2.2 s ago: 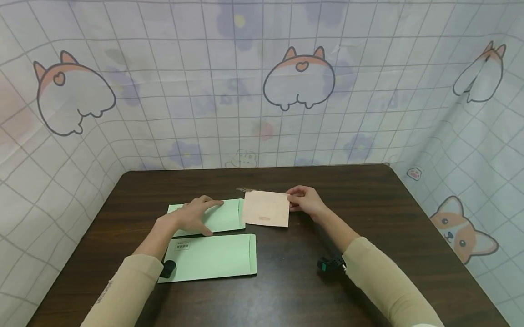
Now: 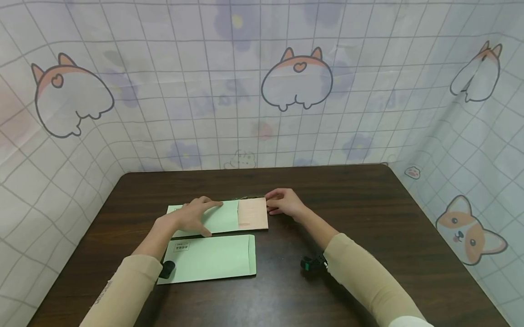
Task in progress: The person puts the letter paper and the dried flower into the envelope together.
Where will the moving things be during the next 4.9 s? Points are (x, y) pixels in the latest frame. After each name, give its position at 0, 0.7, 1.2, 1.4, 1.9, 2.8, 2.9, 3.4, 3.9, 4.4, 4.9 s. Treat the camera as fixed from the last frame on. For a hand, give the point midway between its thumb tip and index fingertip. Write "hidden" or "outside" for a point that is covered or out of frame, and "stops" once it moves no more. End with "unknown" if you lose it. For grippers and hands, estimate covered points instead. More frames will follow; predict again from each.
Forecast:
right hand: (265, 199) (259, 200) (254, 201) (252, 201) (246, 202) (243, 204) (246, 203) (275, 192) (279, 191) stops

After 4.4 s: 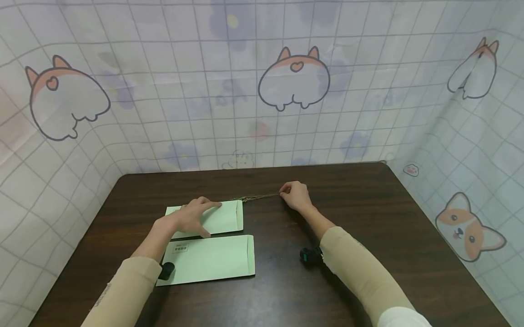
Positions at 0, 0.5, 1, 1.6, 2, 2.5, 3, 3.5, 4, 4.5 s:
dried flower sprig: (255, 197) (255, 193) (257, 195) (261, 207) (259, 210) (254, 209) (249, 211) stops
right hand: (279, 192) (280, 192) (282, 194) (287, 201) (284, 203) (278, 201) (269, 203) (261, 205) (257, 205) (252, 207)

